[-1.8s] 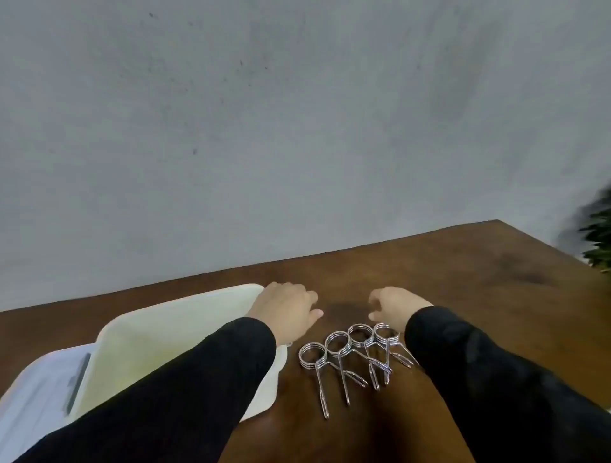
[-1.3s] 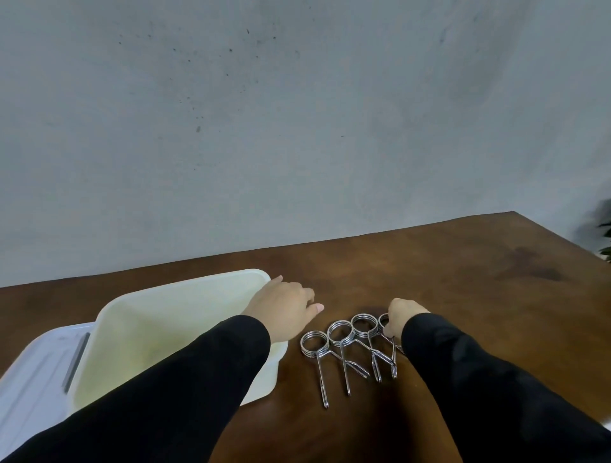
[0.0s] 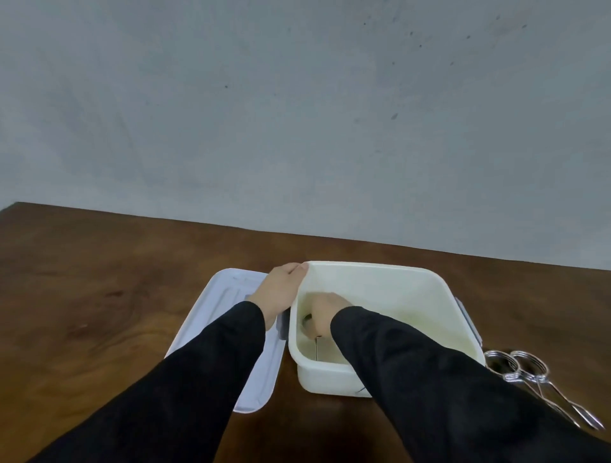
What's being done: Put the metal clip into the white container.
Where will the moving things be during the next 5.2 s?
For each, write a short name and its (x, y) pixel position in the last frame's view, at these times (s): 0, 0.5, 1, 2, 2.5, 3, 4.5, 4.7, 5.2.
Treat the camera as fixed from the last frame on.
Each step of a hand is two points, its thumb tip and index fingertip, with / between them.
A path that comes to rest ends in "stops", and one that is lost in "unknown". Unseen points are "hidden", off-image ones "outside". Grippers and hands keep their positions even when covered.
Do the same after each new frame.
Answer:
metal spring clip: (489, 372) (489, 372) (516, 376) (513, 287) (329, 316) (317, 325) stops
metal spring clip: (537, 377) (537, 377) (537, 377) (537, 377) (537, 377) (537, 377) (510, 378) (522, 365) (403, 306)
left hand: (303, 261)/(313, 274) (311, 261)/(315, 281) (310, 258)/(311, 270) (309, 260)/(313, 259) (318, 263)/(313, 254) (321, 264)/(313, 255) (334, 272)/(318, 256) stops
right hand: (308, 328)/(310, 319) (443, 252)/(449, 270) (530, 378)/(534, 375) (522, 295)/(529, 301) (330, 319)/(336, 312) (309, 329)/(313, 312) (499, 374)/(510, 380) (509, 359)/(519, 368) (396, 301)/(411, 310)

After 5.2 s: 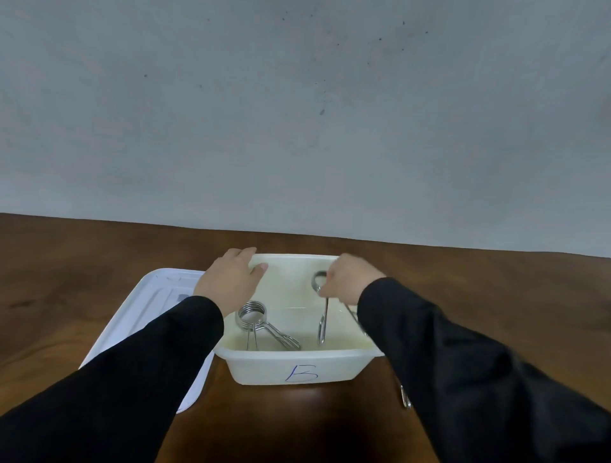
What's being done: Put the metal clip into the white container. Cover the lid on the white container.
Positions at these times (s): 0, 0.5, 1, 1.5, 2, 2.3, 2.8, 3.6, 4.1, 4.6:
metal spring clip: (327, 292) (321, 325) (321, 325) (321, 325) (321, 325) (321, 325) (321, 325) (321, 325) (321, 325) hidden
metal spring clip: (403, 354) (404, 354) (404, 355) (426, 315) (319, 307) (317, 317) (321, 316) (310, 327) (310, 327) hidden
white plastic lid with gray handle: (153, 334) (153, 334) (153, 334) (153, 334) (153, 334) (153, 334) (153, 334) (161, 332) (187, 212) (304, 289)
left hand: (262, 263)/(251, 248) (262, 264)/(252, 248) (262, 264)/(251, 249) (261, 263)/(252, 248) (261, 263)/(252, 248) (261, 263)/(251, 247) (257, 261)/(249, 246) (183, 404)/(180, 408) (11, 178)/(42, 199) (234, 252)/(237, 251)
right hand: (322, 288)/(337, 296) (317, 284)/(329, 293) (395, 353)/(405, 347) (422, 316)/(428, 324) (313, 305)/(328, 303) (312, 316)/(325, 306) (314, 312)/(334, 307) (238, 330)/(260, 349) (314, 252)/(335, 217) (377, 279)/(369, 264)

